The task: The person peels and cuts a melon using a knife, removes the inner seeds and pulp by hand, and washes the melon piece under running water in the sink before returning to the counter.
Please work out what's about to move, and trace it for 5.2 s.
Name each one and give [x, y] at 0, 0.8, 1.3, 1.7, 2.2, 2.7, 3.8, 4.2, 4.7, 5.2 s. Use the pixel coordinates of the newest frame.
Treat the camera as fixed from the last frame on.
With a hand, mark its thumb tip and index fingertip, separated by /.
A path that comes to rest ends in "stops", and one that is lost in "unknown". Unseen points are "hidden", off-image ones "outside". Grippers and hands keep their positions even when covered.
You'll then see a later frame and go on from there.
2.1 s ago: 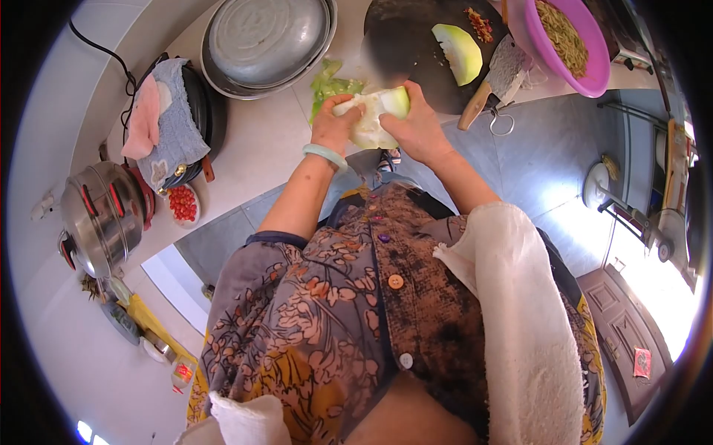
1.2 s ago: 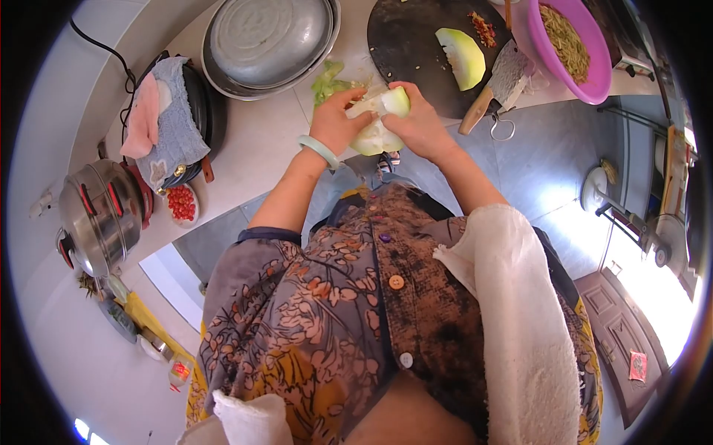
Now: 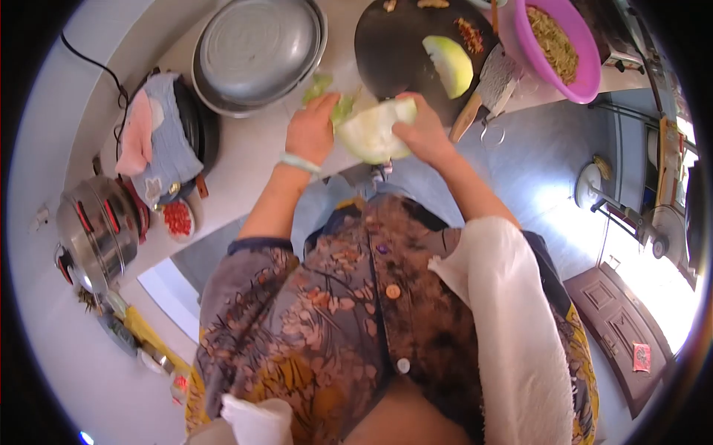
large peeled melon piece: [375, 130] [356, 117] [354, 110] [371, 126] [386, 128] [383, 124] [380, 125] [370, 135] [366, 139] [361, 139]
left hand: [327, 114]/[337, 95] [360, 134]/[345, 115] [343, 116]/[336, 104] [337, 106]/[326, 95] [326, 114]/[328, 109] [322, 129]/[331, 99] [324, 130]/[328, 103] [330, 112]/[329, 102] [313, 115]/[314, 107] [305, 145]/[336, 126]
right hand: [397, 124]/[401, 97] [373, 124]/[385, 86] [373, 122]/[385, 83] [386, 131]/[397, 94] [404, 128]/[418, 102] [400, 124]/[412, 101] [395, 126]/[408, 106] [385, 133]/[397, 111] [387, 142]/[397, 111] [384, 136]/[382, 105]

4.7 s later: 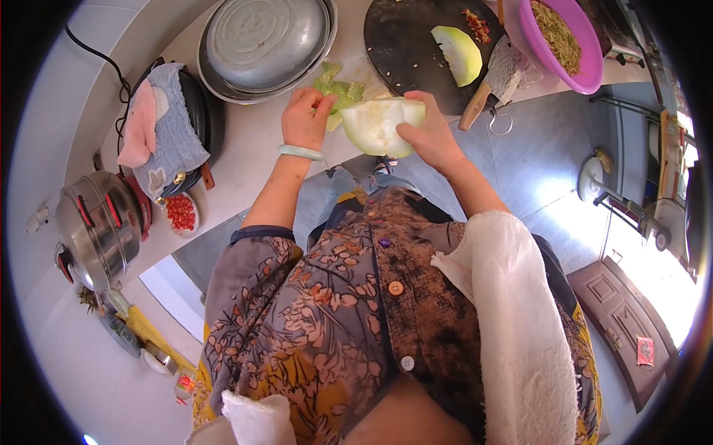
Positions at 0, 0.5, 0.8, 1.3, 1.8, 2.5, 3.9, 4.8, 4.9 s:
large peeled melon piece: [380, 125] [374, 124] [369, 126] [363, 131] [365, 129] [375, 122] stops
left hand: [325, 101]/[325, 94] [317, 131]/[350, 111] [314, 124]/[332, 104] [355, 124]/[350, 115] [333, 116]/[335, 110] [347, 117]/[343, 95] [354, 116]/[354, 100] [353, 107]/[352, 102] [350, 103]/[349, 100]
right hand: [402, 127]/[409, 98] [399, 121]/[395, 91] [393, 123]/[388, 92] [383, 129]/[373, 98] [392, 129]/[385, 96] [395, 125]/[398, 90] [387, 129]/[397, 95] stops

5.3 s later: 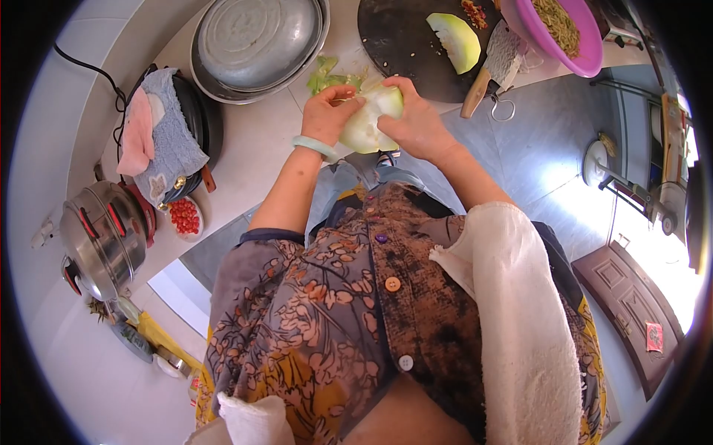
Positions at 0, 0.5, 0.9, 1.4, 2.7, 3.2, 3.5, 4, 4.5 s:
left hand: [360, 99]/[356, 92] [364, 108]/[359, 98] [365, 120]/[355, 103] [345, 95]/[344, 91] [270, 89]/[268, 83] [363, 117]/[361, 97] [361, 116]/[363, 110] stops
right hand: [384, 120]/[391, 85] [387, 117]/[393, 84] [385, 122]/[391, 86] [390, 121]/[396, 86] [398, 113]/[404, 82] [390, 121]/[398, 87] [390, 126]/[396, 92] [389, 125]/[394, 91] [383, 123]/[394, 91]

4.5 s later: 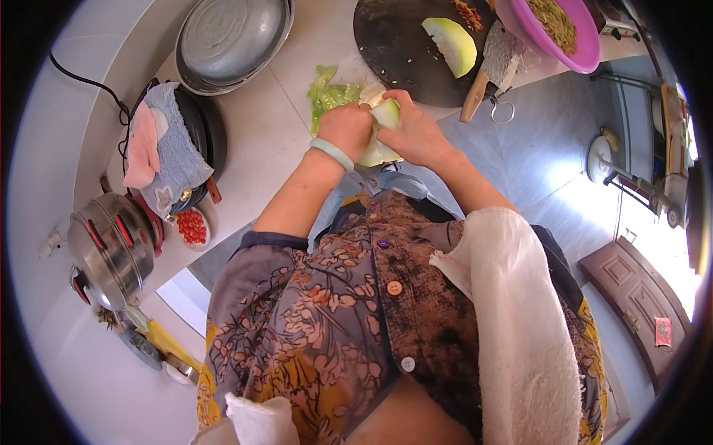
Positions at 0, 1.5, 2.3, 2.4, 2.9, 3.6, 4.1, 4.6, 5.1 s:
large peeled melon piece: [379, 131] [371, 128] [370, 124] [366, 123] [346, 107] [336, 115] [324, 122] [310, 97] [315, 94]
left hand: [364, 123]/[361, 119] [354, 117]/[356, 113] [338, 116]/[332, 97] [352, 130]/[344, 104] [332, 126]/[321, 96] [327, 127]/[317, 105] [314, 135]/[319, 112] [308, 116]/[303, 96] [311, 114]/[301, 94]
right hand: [382, 131]/[392, 99] [378, 129]/[386, 95] [388, 123]/[397, 98] [383, 123]/[390, 97] [343, 122]/[350, 109] [358, 75]/[355, 88] [361, 80]/[360, 86] [343, 111]/[341, 104] [327, 118]/[327, 113]

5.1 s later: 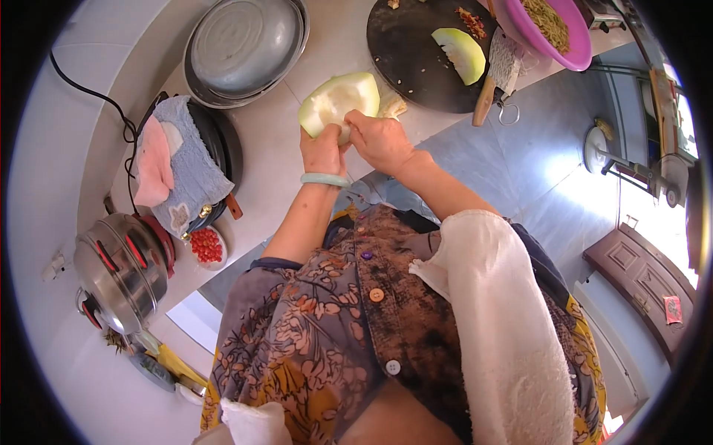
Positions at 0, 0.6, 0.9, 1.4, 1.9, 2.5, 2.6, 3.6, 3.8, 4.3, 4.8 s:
large peeled melon piece: [340, 105] [324, 93] [325, 92] [332, 91] [331, 93] [340, 118] [342, 118] [349, 146] [344, 147] [349, 152] [344, 154]
left hand: [337, 125]/[324, 105] [320, 112]/[317, 96] [323, 110]/[319, 99] [330, 109]/[314, 90] [328, 113]/[312, 92] [327, 131]/[315, 107] [331, 131]/[317, 106] [330, 143]/[331, 131] [329, 145]/[331, 133] [332, 147]/[334, 134] [327, 154]/[333, 140]
right hand: [352, 128]/[352, 124] [363, 125]/[361, 116] [351, 133]/[345, 118] [366, 105]/[376, 105] [348, 113]/[352, 109] [358, 103]/[374, 96] [344, 122]/[367, 101] [345, 139]/[355, 125] [349, 123]/[352, 124] [345, 154]/[351, 134] [349, 125]/[348, 130]

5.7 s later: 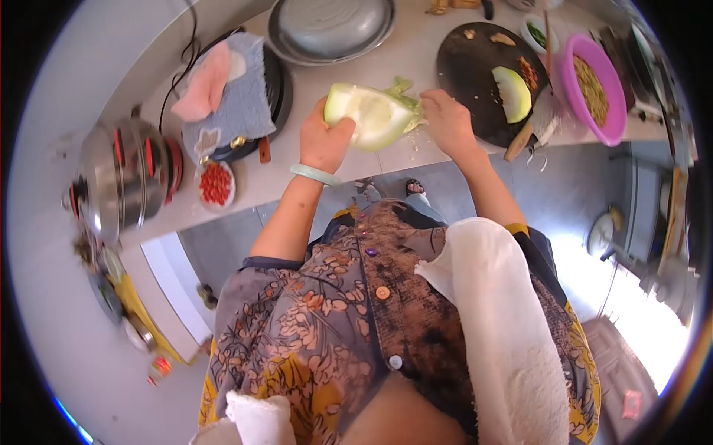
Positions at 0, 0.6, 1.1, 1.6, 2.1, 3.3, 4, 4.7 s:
large peeled melon piece: [370, 116] [234, 286] [177, 334] [163, 335] [114, 280] [100, 200] stops
left hand: [348, 120]/[345, 104] [232, 298]/[228, 285] [180, 342]/[179, 334] [166, 341]/[166, 336] [113, 286]/[114, 281] [99, 202]/[100, 197] [98, 207]/[95, 200] [97, 209]/[93, 202]
right hand: [427, 102]/[425, 94] [427, 120]/[421, 111] [202, 260]/[203, 258] [129, 253]/[131, 254] [102, 194]/[105, 198] [98, 206]/[103, 200] [106, 196]/[113, 191] [103, 200]/[109, 193]

